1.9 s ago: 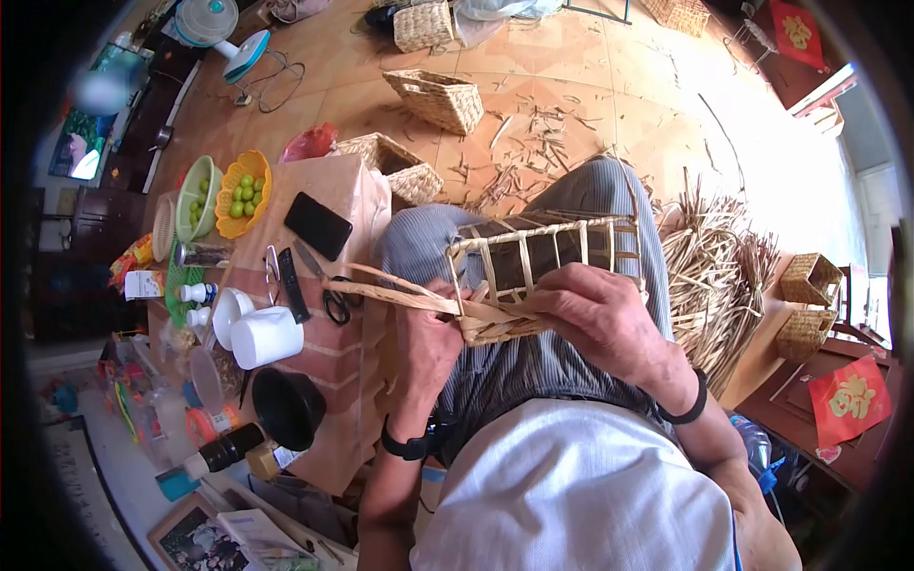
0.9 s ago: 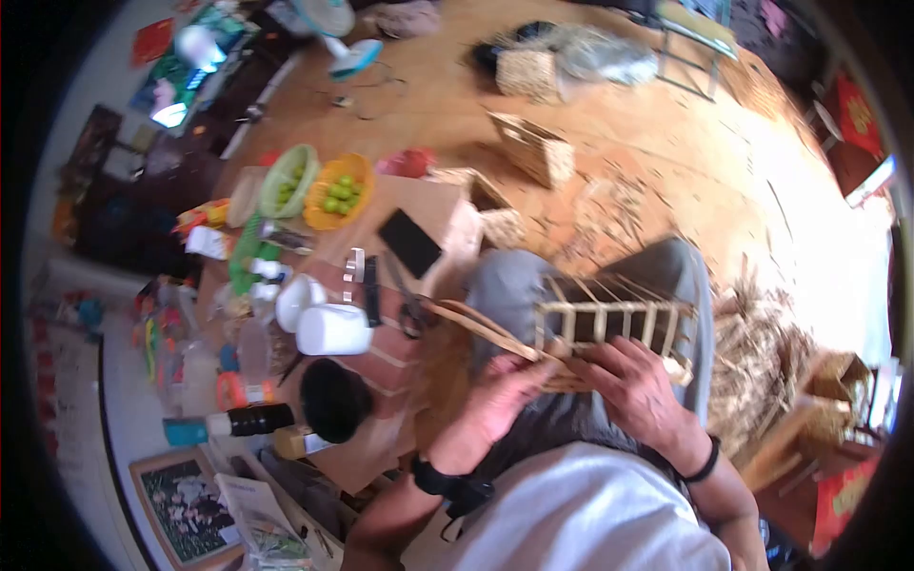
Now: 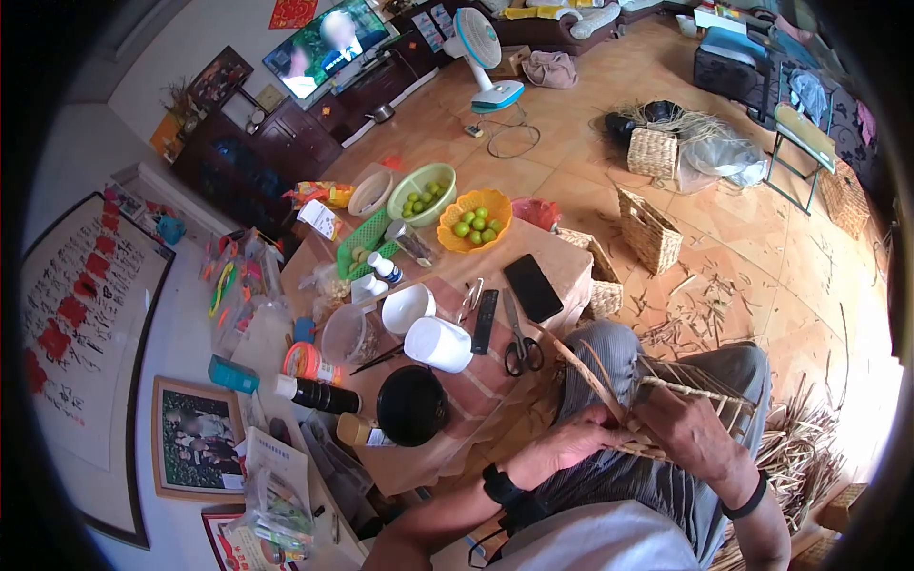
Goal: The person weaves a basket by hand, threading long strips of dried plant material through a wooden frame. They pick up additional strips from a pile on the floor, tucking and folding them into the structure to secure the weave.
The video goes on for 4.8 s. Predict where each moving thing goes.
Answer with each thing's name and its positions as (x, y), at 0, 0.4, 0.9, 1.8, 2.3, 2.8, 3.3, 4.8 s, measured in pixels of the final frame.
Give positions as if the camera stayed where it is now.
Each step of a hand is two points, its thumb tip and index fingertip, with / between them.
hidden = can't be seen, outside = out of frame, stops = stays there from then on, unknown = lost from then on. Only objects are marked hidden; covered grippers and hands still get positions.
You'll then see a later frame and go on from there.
long tan weaving strip: (588, 375) (584, 379) (585, 372) (583, 379) (583, 377) (581, 377) (584, 379) (558, 404)
left hand: (626, 435)/(638, 423) (628, 432)/(638, 423) (624, 438)/(631, 420) (630, 437)/(637, 424) (631, 433)/(634, 424) (624, 428)/(628, 419) (628, 430)/(633, 419) (614, 410)/(617, 402)
right hand: (649, 434)/(653, 424) (652, 433)/(657, 428) (637, 453)/(636, 443) (655, 426)/(649, 416) (653, 444)/(648, 434) (632, 462)/(631, 453) (635, 468)/(651, 431) (656, 425)/(661, 419)

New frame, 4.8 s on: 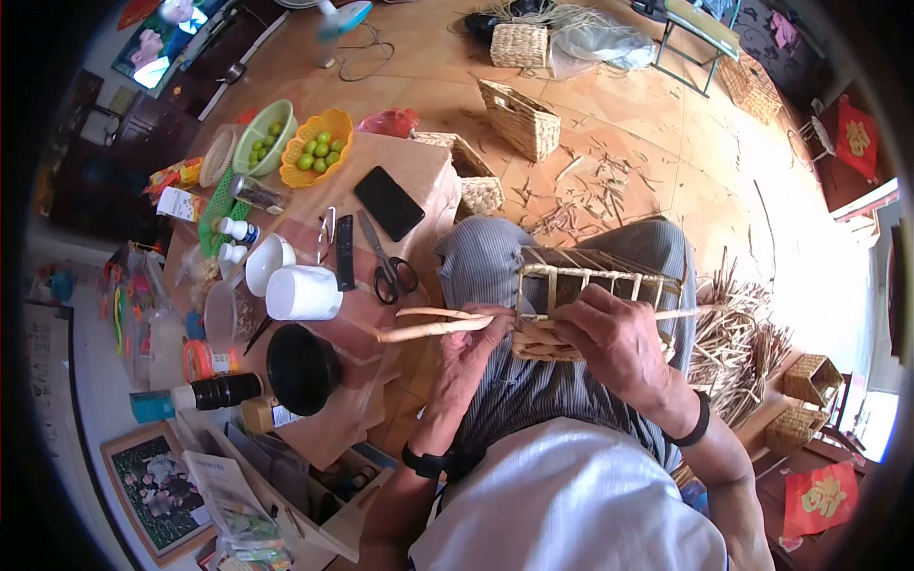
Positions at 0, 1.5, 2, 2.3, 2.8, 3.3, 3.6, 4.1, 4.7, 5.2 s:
partly woven basket frame: (593, 304) (599, 306) (605, 308) (605, 307) (601, 305) (603, 305) (606, 313) (609, 299) (601, 299) (517, 303)
long tan weaving strip: (436, 328) hidden hidden hidden hidden hidden hidden hidden (630, 366) (558, 388)
left hand: (505, 321)/(507, 309) (536, 327)/(541, 303) (553, 335)/(544, 325) (553, 341)/(542, 329) (546, 330)/(540, 318) (548, 317)/(536, 311) (560, 330)/(546, 324) (553, 307)/(540, 303) (490, 312)/(500, 300) (424, 270)/(428, 261)
right hand: (562, 331)/(567, 322) (554, 293)/(542, 277) (563, 324)/(558, 310) (561, 327)/(553, 312) (564, 322)/(564, 298) (595, 328)/(596, 296) (609, 338)/(608, 330) (613, 307)/(612, 304) (672, 362)/(652, 356) (694, 417)/(690, 418)

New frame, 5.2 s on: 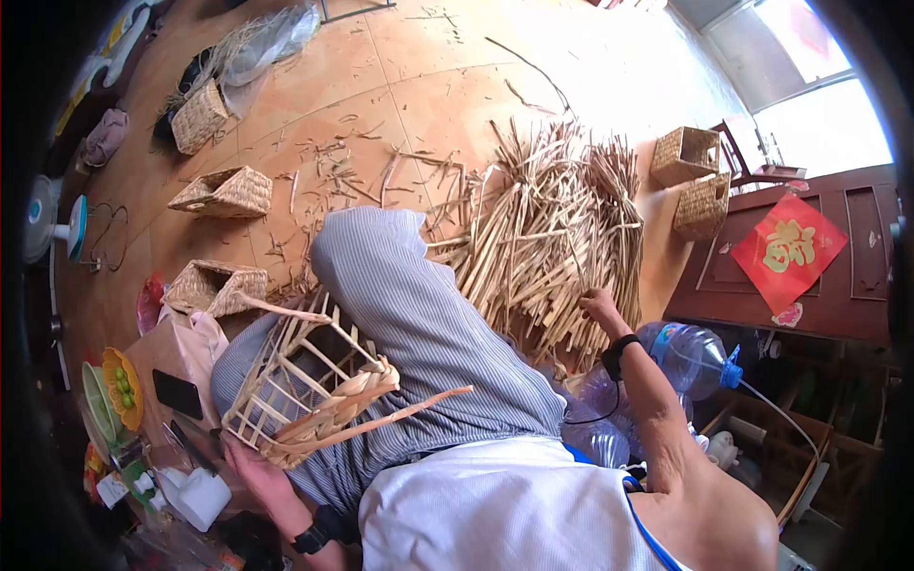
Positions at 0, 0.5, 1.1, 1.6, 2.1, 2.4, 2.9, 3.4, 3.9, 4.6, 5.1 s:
partly woven basket frame: (304, 385) (297, 394) (298, 401) (302, 399) (302, 394) (301, 399) (303, 406) (305, 408) (306, 403) (298, 398) (296, 399)
long tan weaving strip: (400, 414) (387, 434) (393, 444) (397, 440) (397, 435) (393, 443) (396, 455) (402, 459) (397, 455) (390, 446) (383, 445)
tied bundle of dried strips: (521, 221) (521, 221) (521, 221) (521, 221) (521, 221) (521, 221) (510, 212) (517, 203) (598, 231) (578, 200) (576, 201)
left hand: (220, 439)/(223, 422) (222, 428)/(223, 419) (221, 436)/(225, 425) (224, 431)/(227, 420) (220, 434)/(227, 421) (221, 438)/(229, 426) (221, 429)/(223, 418) stops
right hand: (578, 299)/(576, 300) (514, 299)/(509, 292) (480, 298)/(481, 295) (510, 306)/(513, 305) (500, 375)/(493, 371) (492, 290)/(491, 288) (490, 243)/(516, 246) (528, 259)/(528, 251) (630, 268)/(630, 265) (595, 248)/(602, 234) (510, 330)/(512, 326)

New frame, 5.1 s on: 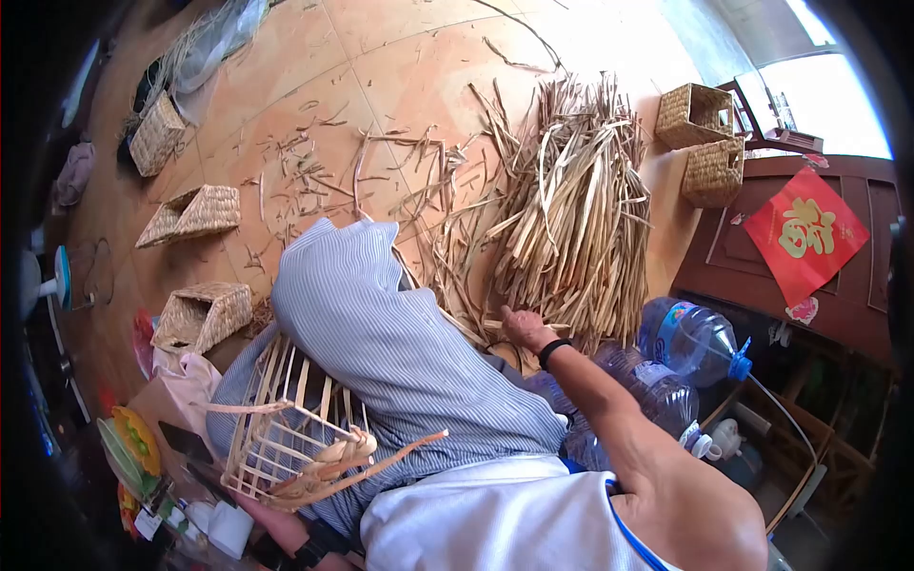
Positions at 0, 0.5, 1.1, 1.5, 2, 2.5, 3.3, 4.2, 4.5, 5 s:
long tan weaving strip: (383, 463) (380, 458) (374, 445) (377, 441) (368, 443) (365, 448) (368, 454) hidden hidden hidden
thin pale dried strip: hidden (562, 267) (569, 239) (568, 179) (623, 191) (616, 265) hidden hidden hidden hidden
left hand: (227, 470)/(220, 453) (230, 465)/(223, 448) (234, 464)/(225, 446) (235, 475)/(224, 457) (236, 482)/(223, 464) (237, 492)/(222, 473) (237, 490)/(221, 471) unknown
right hand: (507, 322)/(508, 317) (446, 318)/(441, 301) (441, 293)/(426, 270) (562, 232)/(565, 230) (578, 218)/(586, 215) (535, 342)/(532, 335) (566, 307)/(560, 297) (523, 301)/(524, 296) (485, 271)/(486, 270) (499, 265)/(496, 259)

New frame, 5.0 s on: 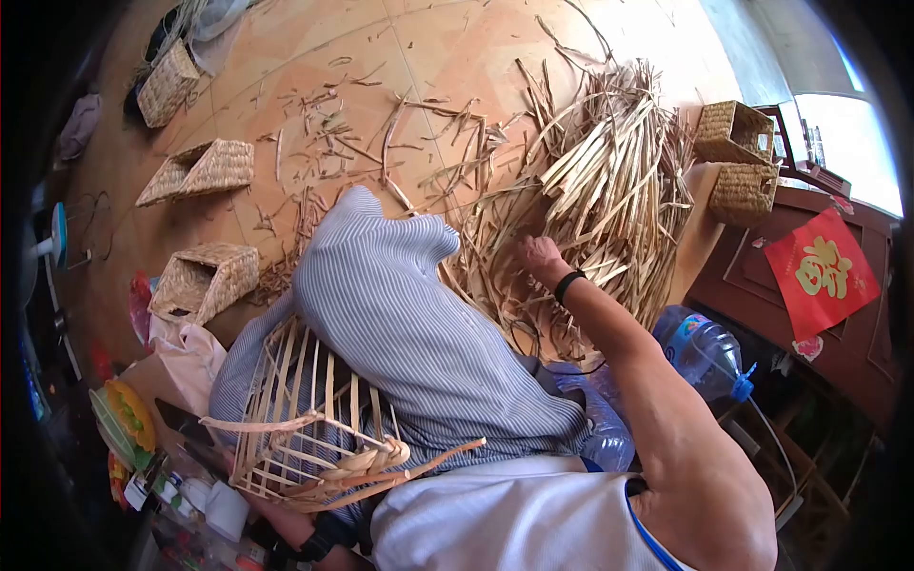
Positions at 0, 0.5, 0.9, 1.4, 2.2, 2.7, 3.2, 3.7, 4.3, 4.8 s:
tapered pale dried strip: hidden hidden hidden hidden hidden hidden hidden (610, 284) (631, 278) (613, 257)
right hand: (526, 253)/(523, 247) (531, 277)/(527, 272) (536, 290)/(535, 291) (537, 307)/(536, 297) (613, 297)/(612, 291) (573, 303)/(574, 299) (584, 297)/(583, 296) (569, 317)/(568, 314) (544, 316)/(549, 319) (554, 244)/(552, 242)

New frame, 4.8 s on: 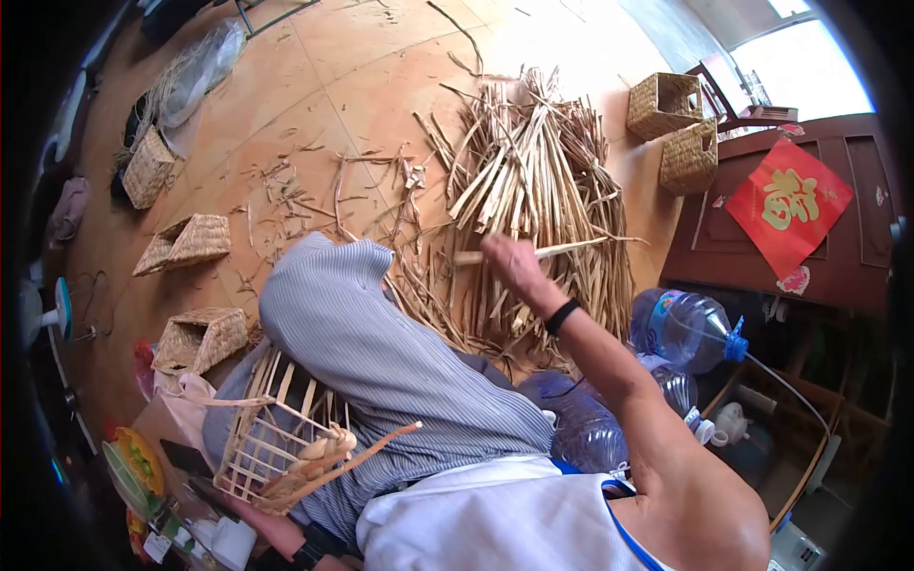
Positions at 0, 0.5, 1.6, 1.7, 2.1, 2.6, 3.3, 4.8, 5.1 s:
partly woven basket frame: (280, 433) (285, 434) (287, 427) (292, 424) (288, 429) (256, 486) (273, 465) (255, 487) (259, 481)
long tan weaving strip: (360, 457) (369, 460) (377, 436) (389, 424) (376, 430) (363, 445) (341, 470) hidden hidden
tapered pale dried strip: (550, 250) (560, 229) (585, 352) (580, 344) (525, 257) (342, 497) (587, 222) (305, 487) (303, 483)
left hand: (230, 494)/(214, 481) (235, 490)/(222, 476) (227, 480)/(230, 459) (230, 481)/(233, 462) (227, 486)/(234, 483) (245, 540)/(248, 533) (258, 502)/(262, 502) (256, 504)/(247, 497) (261, 497)/(239, 495)
right hand: (490, 252)/(488, 251) (493, 230)/(485, 219) (500, 364)/(491, 370) (506, 313)/(503, 314) (530, 180)/(523, 167) (334, 505)/(323, 488) (441, 221)/(440, 219) (275, 499)/(253, 494) (270, 497)/(260, 495)

